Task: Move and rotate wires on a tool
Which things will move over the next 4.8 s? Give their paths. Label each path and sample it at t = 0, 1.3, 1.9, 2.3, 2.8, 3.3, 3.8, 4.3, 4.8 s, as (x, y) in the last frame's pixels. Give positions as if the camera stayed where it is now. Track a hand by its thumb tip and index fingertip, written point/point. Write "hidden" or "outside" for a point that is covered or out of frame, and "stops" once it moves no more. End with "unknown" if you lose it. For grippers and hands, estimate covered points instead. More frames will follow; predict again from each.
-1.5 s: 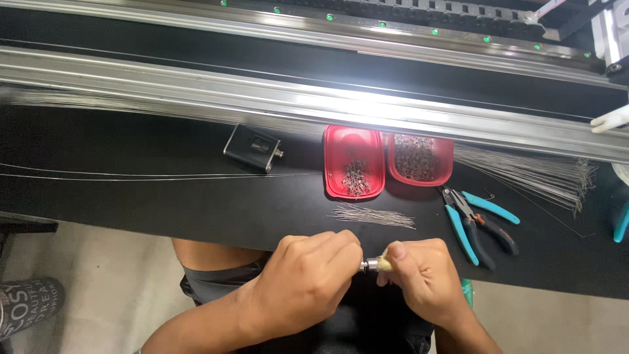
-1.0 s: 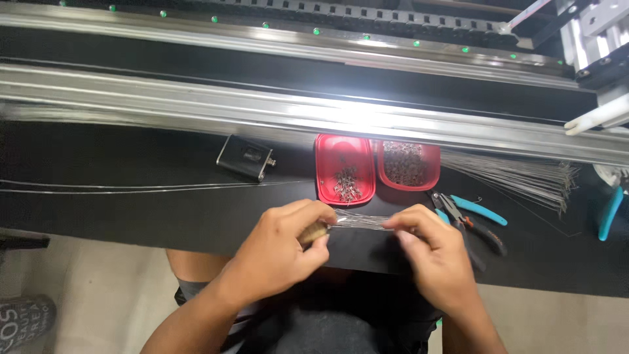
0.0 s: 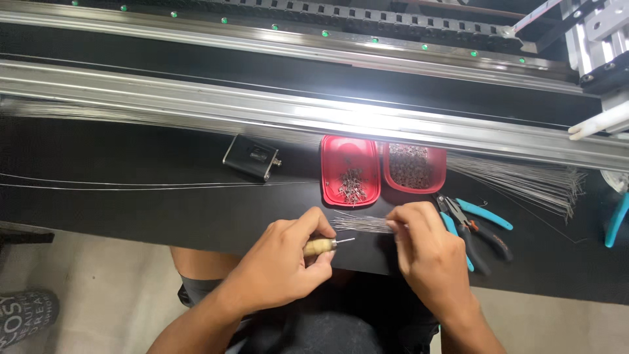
wooden-handled mandrel tool: (320, 246) (338, 271) (343, 285) (333, 274) (347, 285) (347, 282) (349, 280) (355, 275) (326, 242)
wooden winding handle with metal collar: hidden (394, 261) (386, 252) (388, 270) (381, 282) (381, 276) (383, 274) (382, 269) (419, 239)
short thin wire: hidden (359, 264) (359, 275) (350, 275) (361, 271) (363, 299) (365, 277) (366, 272) hidden
left hand: (328, 257)/(325, 245) (352, 288)/(345, 264) (348, 292)/(355, 279) (337, 289)/(344, 276) (350, 296)/(360, 262) (350, 291)/(354, 284) (352, 293)/(363, 270) (347, 279)/(344, 275) (328, 251)/(342, 234)
right hand: (393, 224)/(392, 220) (362, 265)/(364, 270) (373, 254)/(372, 255) (388, 279)/(388, 270) (390, 271)/(387, 288) (388, 276)/(374, 263) (393, 265)/(389, 283) (391, 253)/(378, 285) (411, 250)/(404, 239)

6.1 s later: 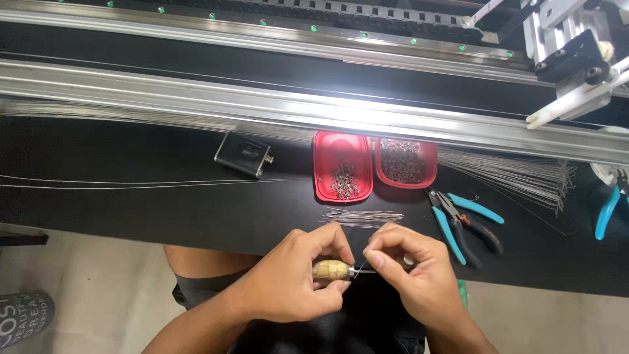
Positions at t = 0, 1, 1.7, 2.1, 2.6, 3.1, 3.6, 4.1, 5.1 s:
wooden-handled mandrel tool: (334, 269) (331, 278) (333, 279) (335, 276) (339, 277) (341, 274) (331, 258) (307, 218) (335, 268)
wooden winding handle with metal collar: (408, 259) (390, 247) (372, 279) (372, 273) (373, 269) (378, 272) (411, 253) (405, 255) (393, 258)
short thin wire: (363, 264) (349, 273) (357, 305) (355, 258) (361, 287) (359, 269) (349, 252) hidden hidden
left hand: (342, 285)/(343, 268) (336, 288)/(345, 271) (341, 294)/(345, 272) (341, 289)/(352, 268) (344, 285)/(351, 277) (344, 284)/(344, 272) (331, 268)/(343, 250) (311, 226)/(325, 191) (344, 284)/(341, 264)
right hand: (369, 252)/(369, 257) (386, 259)/(380, 229) (376, 282)/(366, 263) (373, 274)/(377, 272) (383, 270)/(377, 268) (378, 270)/(380, 270) (408, 260)/(412, 250) (375, 223)/(376, 218) (362, 258)/(362, 260)

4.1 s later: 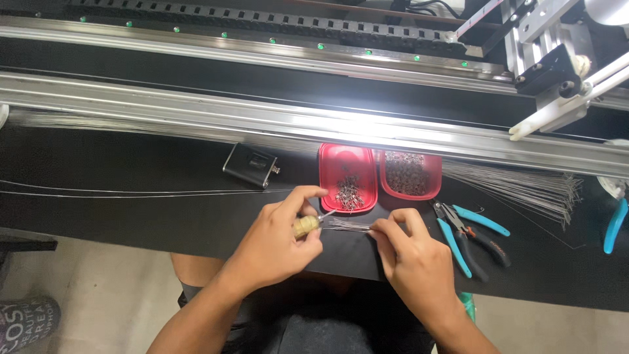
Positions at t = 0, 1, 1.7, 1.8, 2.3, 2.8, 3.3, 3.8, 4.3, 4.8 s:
wooden-handled mandrel tool: (307, 225) (334, 275) (356, 296) (349, 287) (339, 281) (347, 283) (346, 284) (349, 279) (349, 275) (342, 266)
wooden winding handle with metal collar: (403, 263) (392, 267) (396, 252) (397, 250) (397, 275) (385, 280) (383, 280) (384, 273) (385, 270) (402, 254)
short thin wire: hidden (355, 269) (370, 269) (365, 275) (359, 282) (371, 308) (367, 268) (369, 294) (368, 278) (361, 263)
left hand: (311, 234)/(325, 199) (342, 292)/(340, 271) (353, 298)/(364, 290) (351, 293)/(359, 280) (346, 296)/(353, 280) (352, 290)/(360, 279) (351, 293)/(348, 285) (352, 290)/(367, 265) (354, 287)/(358, 277) (345, 274)/(356, 248)
right hand: (374, 232)/(376, 226) (361, 265)/(361, 268) (374, 252)/(376, 261) (384, 249)/(378, 242) (399, 283)/(393, 271) (385, 286)/(380, 282) (388, 282)/(377, 269) (398, 271)/(389, 282) (385, 281)/(388, 255) (401, 260)/(403, 248)

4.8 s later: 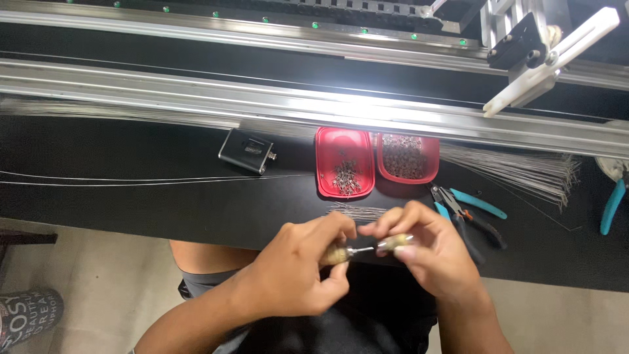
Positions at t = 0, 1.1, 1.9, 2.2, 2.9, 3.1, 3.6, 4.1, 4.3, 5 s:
wooden-handled mandrel tool: (335, 256) (327, 248) (367, 290) (343, 286) (337, 272) (338, 273) (344, 275) (342, 269) (347, 267) (338, 267)
wooden winding handle with metal collar: (395, 242) (427, 251) (404, 239) (396, 235) (373, 272) (376, 273) (378, 268) (383, 267) (381, 261) (401, 251)
short thin wire: hidden (409, 228) (370, 258) (362, 261) (358, 291) (359, 297) (362, 295) (363, 252) (365, 271) (360, 262)
left hand: (338, 263)/(349, 237) (339, 261)/(340, 245) (351, 290)/(378, 284) (344, 295)/(357, 278) (346, 285)/(350, 274) (344, 286)/(350, 251) (346, 283)/(358, 273) (350, 284)/(359, 258) (349, 278)/(360, 273) (343, 277)/(351, 257)
right hand: (394, 248)/(397, 236) (392, 234)/(389, 240) (369, 245)/(372, 251) (377, 234)/(379, 231) (379, 269)/(366, 252) (377, 279)/(379, 273) (390, 266)/(384, 267) (381, 269)/(383, 269) (381, 270)/(380, 253) (400, 257)/(398, 245)

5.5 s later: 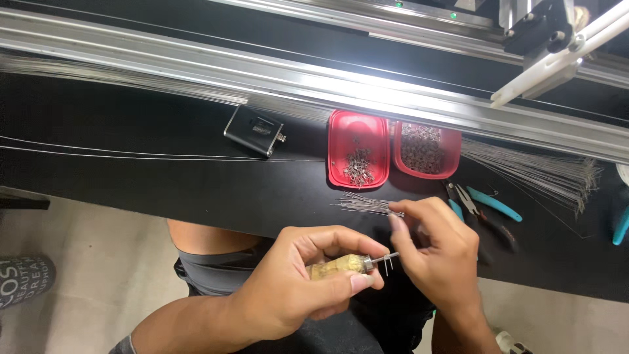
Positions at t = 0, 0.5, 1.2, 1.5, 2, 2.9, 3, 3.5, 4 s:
wooden-handled mandrel tool: (342, 266) (324, 204) (345, 266) (353, 271) (346, 267) (359, 274) stops
wooden winding handle with metal collar: (422, 234) (419, 243) (415, 257) (416, 264) (412, 241) (394, 268) (393, 268) (390, 268) (396, 268)
short thin wire: hidden hidden (390, 246) (384, 249) (366, 264) (381, 304) (382, 286) (375, 289) (377, 269)
left hand: (368, 278)/(384, 254) (337, 209)/(359, 174) (356, 284)/(358, 263) (362, 287)/(361, 262) (351, 283)/(362, 267) (360, 281)/(372, 272) (359, 281)/(367, 270) (359, 284)/(370, 267) (362, 283)/(368, 271)
right hand: (395, 217)/(391, 210) (388, 210)/(389, 207) (378, 256)/(379, 262) (375, 264)/(380, 270) (404, 249)/(400, 230) (405, 268)/(395, 273) (393, 275)/(390, 253) (405, 262)/(393, 275) (393, 272)/(396, 266)

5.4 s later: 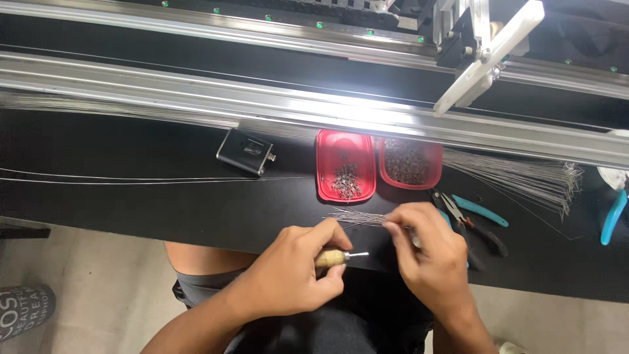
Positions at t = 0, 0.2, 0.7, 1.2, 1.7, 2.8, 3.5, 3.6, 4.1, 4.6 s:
wooden-handled mandrel tool: (332, 258) (336, 268) (341, 278) (325, 270) (327, 267) (343, 277) (347, 273) (345, 272) (316, 212) (323, 273)
wooden winding handle with metal collar: (415, 238) (422, 261) (401, 266) (393, 244) (386, 266) (374, 271) (379, 267) (385, 264) hidden hidden
short thin wire: hidden (394, 247) (370, 245) (348, 264) (349, 275) (363, 291) (366, 276) (363, 268) hidden hidden
left hand: (338, 271)/(340, 254) (345, 283)/(348, 265) (349, 291)/(347, 267) (333, 285)/(341, 269) (336, 285)/(342, 274) (346, 291)/(355, 264) (346, 276)/(343, 270) (348, 277)/(346, 265) (324, 219)/(342, 185) (313, 264)/(332, 272)
right hand: (393, 224)/(390, 223) (390, 252)/(386, 252) (364, 263)/(366, 271) (390, 254)/(389, 215) (384, 272)/(377, 262) (384, 267)/(379, 277) (392, 254)/(394, 283) (389, 260)/(389, 272) (437, 256)/(429, 278) (402, 265)/(412, 284)

